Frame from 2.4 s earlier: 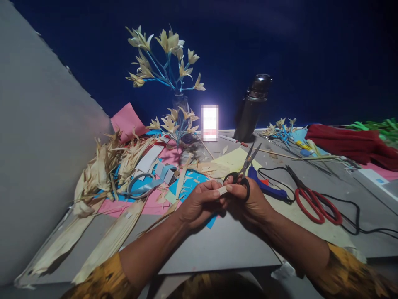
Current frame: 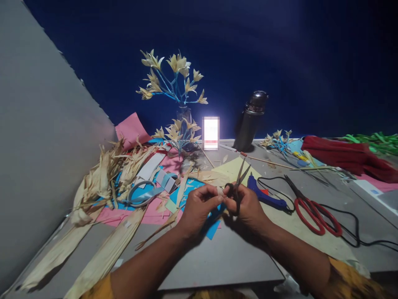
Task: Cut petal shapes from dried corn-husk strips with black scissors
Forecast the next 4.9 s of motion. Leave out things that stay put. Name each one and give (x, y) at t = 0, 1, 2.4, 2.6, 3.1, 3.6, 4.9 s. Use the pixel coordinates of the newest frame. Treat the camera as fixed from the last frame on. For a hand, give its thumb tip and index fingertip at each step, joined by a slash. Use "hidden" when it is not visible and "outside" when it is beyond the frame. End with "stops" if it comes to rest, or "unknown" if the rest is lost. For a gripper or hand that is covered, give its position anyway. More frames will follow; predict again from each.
black scissors: (236, 186) (242, 183) (253, 170) (247, 175) (242, 181) (267, 166) (238, 184)
short corn-husk strip: (182, 189) (182, 189) (182, 189) (182, 189) (182, 189) (191, 189) (228, 205)
left hand: (225, 198)/(219, 199) (220, 178)/(213, 181) (215, 161)/(213, 167) (182, 169)/(178, 181) (176, 192)/(176, 197) (178, 203)/(179, 208) (232, 212)/(226, 217)
right hand: (220, 201)/(225, 194) (226, 196)/(228, 193) (239, 178)/(241, 182) (235, 183)/(237, 186) (230, 189)/(232, 191) (252, 168)/(255, 175) (228, 199)/(230, 198)

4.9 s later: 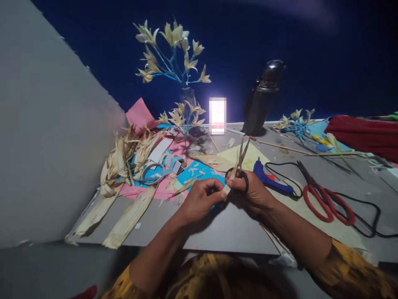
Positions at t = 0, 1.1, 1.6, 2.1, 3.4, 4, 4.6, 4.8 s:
black scissors: (238, 169) (224, 192) (224, 196) (222, 201) (221, 190) (222, 182) stops
short corn-husk strip: (228, 188) (203, 177) (194, 185) (184, 194) (187, 166) (213, 166) stops
left hand: (229, 194)/(223, 198) (203, 180)/(197, 185) (194, 192)/(187, 195) (187, 200)/(180, 203) (186, 173)/(184, 176) (215, 174)/(212, 180) stops
right hand: (226, 183)/(230, 182) (221, 208)/(222, 206) (223, 216)/(232, 214) (224, 224)/(233, 220) (219, 204)/(222, 208) (218, 190)/(221, 201) stops

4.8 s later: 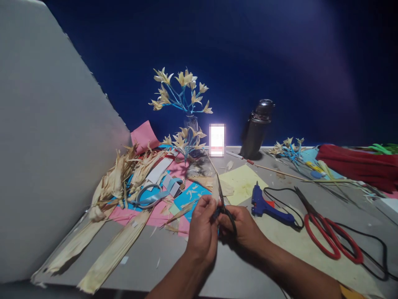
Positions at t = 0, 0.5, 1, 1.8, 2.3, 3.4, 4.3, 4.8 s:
black scissors: (224, 208) (224, 209) (228, 201) (221, 235) (222, 236) (221, 238) (245, 195) (235, 200)
short corn-husk strip: (216, 189) (209, 192) (208, 199) (189, 215) (189, 216) (187, 217) (226, 213) (221, 225)
left hand: (218, 198)/(213, 205) (207, 199)/(204, 205) (201, 203)/(196, 205) (183, 208)/(178, 211) (183, 209)/(179, 211) (181, 209)/(177, 213) (220, 215)/(215, 222) (225, 224)/(217, 229)
right hand: (218, 215)/(223, 229) (217, 216)/(225, 232) (227, 210)/(221, 223) (228, 261)/(235, 258) (226, 264)/(233, 261) (221, 264)/(237, 264) (227, 211)/(228, 205) (223, 222)/(226, 216)

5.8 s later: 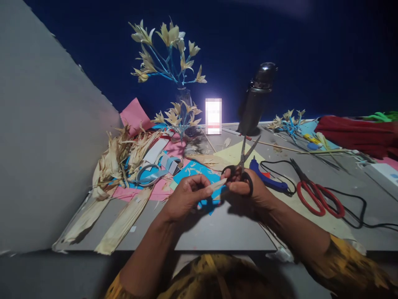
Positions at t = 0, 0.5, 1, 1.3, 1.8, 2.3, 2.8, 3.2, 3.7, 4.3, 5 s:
black scissors: (241, 166) (240, 164) (243, 159) (232, 173) (236, 167) (237, 166) (233, 172) (234, 166) (219, 181) (218, 182) (219, 186)
short corn-husk strip: (217, 185) (219, 190) (217, 189) (217, 192) (218, 185) (219, 186) (211, 180) (195, 171) (202, 164) stops
left hand: (216, 189)/(208, 192) (218, 194)/(211, 197) (216, 193)/(208, 196) (222, 194)/(216, 196) (220, 190)/(213, 195) (223, 194)/(216, 197) (213, 180)/(208, 183) (201, 173)/(195, 177) (210, 161)/(206, 167) (211, 161)/(206, 168) (210, 168)/(205, 173)
right hand: (226, 188)/(225, 179) (227, 184)/(226, 179) (229, 175)/(229, 176) (217, 193)/(222, 186) (224, 182)/(223, 176) (222, 186)/(223, 179) (217, 190)/(222, 181) (223, 176)/(223, 178) (213, 190)/(215, 200) (210, 192)/(217, 200) (215, 194)/(219, 205)

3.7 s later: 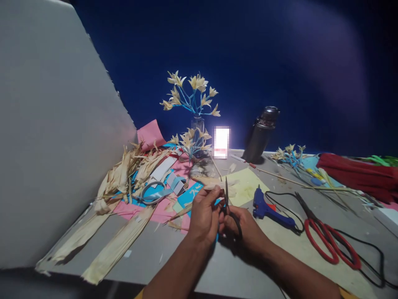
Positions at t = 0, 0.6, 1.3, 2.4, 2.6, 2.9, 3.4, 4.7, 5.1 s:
black scissors: (227, 208) (226, 209) (227, 213) (224, 216) (240, 200) (249, 196) (245, 195) (229, 208) (243, 199)
short corn-husk strip: (213, 189) (213, 188) (213, 189) (209, 187) (215, 194) (224, 203) (230, 218) (218, 203) (227, 220)
left hand: (222, 186)/(216, 192) (222, 186)/(215, 192) (221, 193)/(215, 197) (214, 188)/(208, 195) (219, 194)/(213, 200) (231, 208)/(224, 208) (230, 218)/(224, 223) (220, 204)/(216, 209) (230, 221)/(225, 224)
right hand: (222, 217)/(221, 228) (217, 218)/(223, 229) (225, 221)/(226, 235) (217, 227)/(227, 239) (223, 214)/(227, 210) (230, 208)/(234, 204) (232, 208)/(234, 207) (220, 218)/(226, 226) (227, 215)/(231, 211)

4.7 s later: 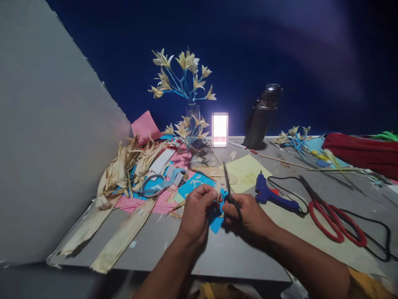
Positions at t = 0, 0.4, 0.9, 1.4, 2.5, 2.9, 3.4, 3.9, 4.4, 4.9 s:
black scissors: (229, 196) (243, 186) (249, 182) (249, 185) (246, 188) (224, 206) (221, 208) stops
short corn-husk strip: (218, 191) (228, 207) (229, 203) (228, 205) (221, 194) (205, 189) (207, 191) (206, 191) (207, 193) (207, 195)
left hand: (220, 192)/(216, 197) (230, 209)/(226, 212) (230, 212)/(226, 208) (235, 212)/(226, 210) (226, 199)/(223, 201) (209, 194)/(204, 199) (209, 196)/(205, 200) (209, 196)/(204, 199) (210, 198)/(205, 200) (211, 202)/(208, 203)
right hand: (221, 206)/(227, 214) (227, 203)/(231, 198) (232, 197)/(235, 193) (232, 199)/(234, 196) (225, 201)/(230, 198) (220, 216)/(225, 226) (215, 227)/(226, 232) (215, 229)/(227, 233) (218, 227)/(227, 235) (221, 228)/(230, 239)

